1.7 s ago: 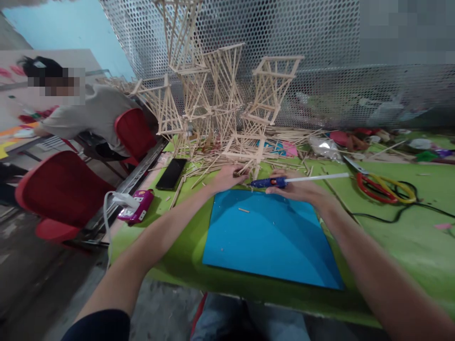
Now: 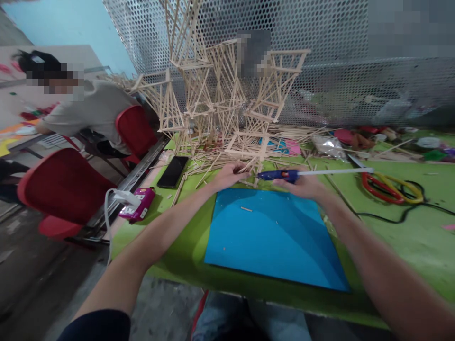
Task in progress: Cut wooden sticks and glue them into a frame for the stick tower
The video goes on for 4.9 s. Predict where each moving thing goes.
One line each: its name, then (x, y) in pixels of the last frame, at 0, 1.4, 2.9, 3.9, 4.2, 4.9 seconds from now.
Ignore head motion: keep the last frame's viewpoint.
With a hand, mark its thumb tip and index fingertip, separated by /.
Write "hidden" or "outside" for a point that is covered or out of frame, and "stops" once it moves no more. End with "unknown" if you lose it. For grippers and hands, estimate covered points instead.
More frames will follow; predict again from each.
blue hot glue gun: (282, 176) (319, 168) stops
right hand: (270, 179)/(279, 176) (261, 161)/(260, 163) (264, 161)/(260, 163) (261, 162)/(259, 166) (259, 161)/(263, 167) (263, 156)/(264, 160)

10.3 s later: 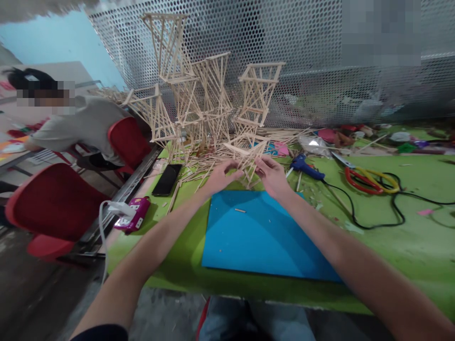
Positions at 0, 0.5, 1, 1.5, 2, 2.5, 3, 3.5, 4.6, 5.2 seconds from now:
small wooden stick frame: (246, 158) (251, 152) (250, 167) (251, 166) (256, 164) (261, 170) (250, 166) (249, 163) stops
left hand: (244, 173)/(242, 167) (231, 160)/(230, 162) (239, 166)/(237, 158) (242, 165)/(241, 171) (234, 165)/(236, 169) (245, 182)/(243, 183) (243, 187)/(240, 187) (244, 184)/(236, 187) (241, 184)/(239, 184) (240, 183)/(238, 184)
right hand: (255, 159)/(257, 161) (265, 152)/(266, 154) (265, 166)/(264, 171) (259, 160)/(254, 162) (281, 157)/(278, 149) (279, 150)/(268, 147) (269, 153)/(251, 154) (293, 155)/(290, 156) (286, 166)/(285, 169) (279, 175)/(285, 175)

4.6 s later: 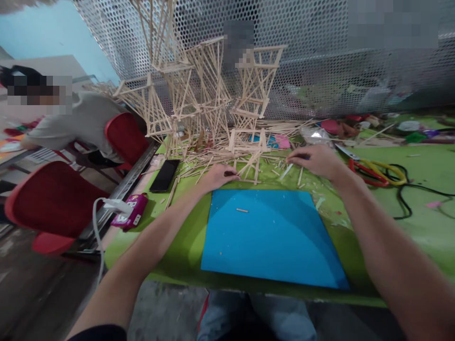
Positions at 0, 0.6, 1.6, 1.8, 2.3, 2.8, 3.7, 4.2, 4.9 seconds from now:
small wooden stick frame: (248, 156) (247, 156) (253, 158) (258, 166) (264, 174) (264, 173) (261, 174) (262, 174) (262, 180)
left hand: (241, 178)/(239, 179) (239, 178)/(237, 179) (240, 178)/(238, 180) (243, 183)/(241, 185) (245, 191)/(244, 192) (246, 189)/(245, 188) (245, 189)/(242, 188) (246, 186)/(242, 186) (245, 194)/(242, 192)
right hand: (287, 159)/(286, 162) (280, 168)/(286, 169) (295, 146)/(288, 151) (300, 142)/(290, 140) (281, 148)/(272, 141) (282, 148)/(272, 143) (274, 153)/(271, 146) (280, 151)/(276, 145) (277, 155)/(275, 152)

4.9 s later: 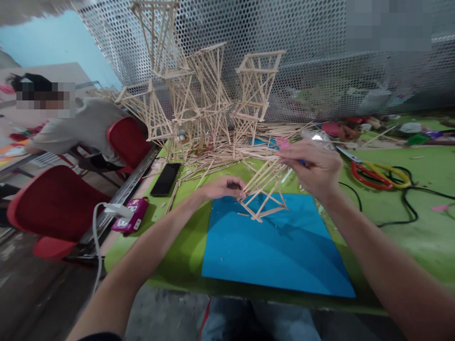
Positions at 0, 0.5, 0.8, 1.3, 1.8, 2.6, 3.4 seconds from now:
small wooden stick frame: (262, 184) (262, 184) (261, 183) (260, 183) (261, 182) (261, 182) (252, 168)
left hand: (246, 198)/(243, 196) (245, 197)/(242, 197) (244, 197)/(244, 196) (244, 197)/(242, 196) (243, 197)/(243, 196) (244, 197)/(244, 196) (247, 187)/(244, 187)
right hand: (277, 159)/(275, 156) (277, 160)/(271, 157) (274, 161)/(270, 158) (275, 161)/(270, 158) (275, 159)/(270, 155) (274, 160)/(267, 156) (271, 163)/(261, 146)

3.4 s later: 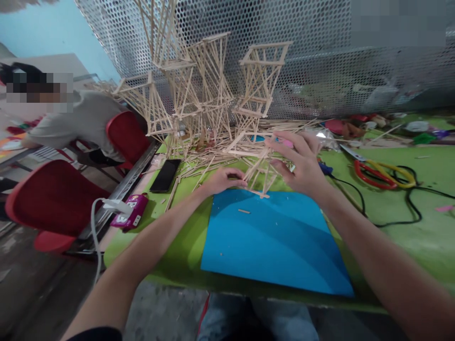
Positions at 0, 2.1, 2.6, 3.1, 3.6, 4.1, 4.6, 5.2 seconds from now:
blue hot glue gun: (323, 169) hidden (317, 143) (275, 177) (265, 180) (265, 180) (264, 181) (278, 175)
small wooden stick frame: (254, 165) (250, 160) (249, 155) (250, 153) stops
left hand: (249, 184)/(245, 184) (239, 184)/(237, 183) (240, 181)/(238, 181) (241, 181)/(239, 182) (242, 179)/(241, 178) (237, 179)/(242, 178) stops

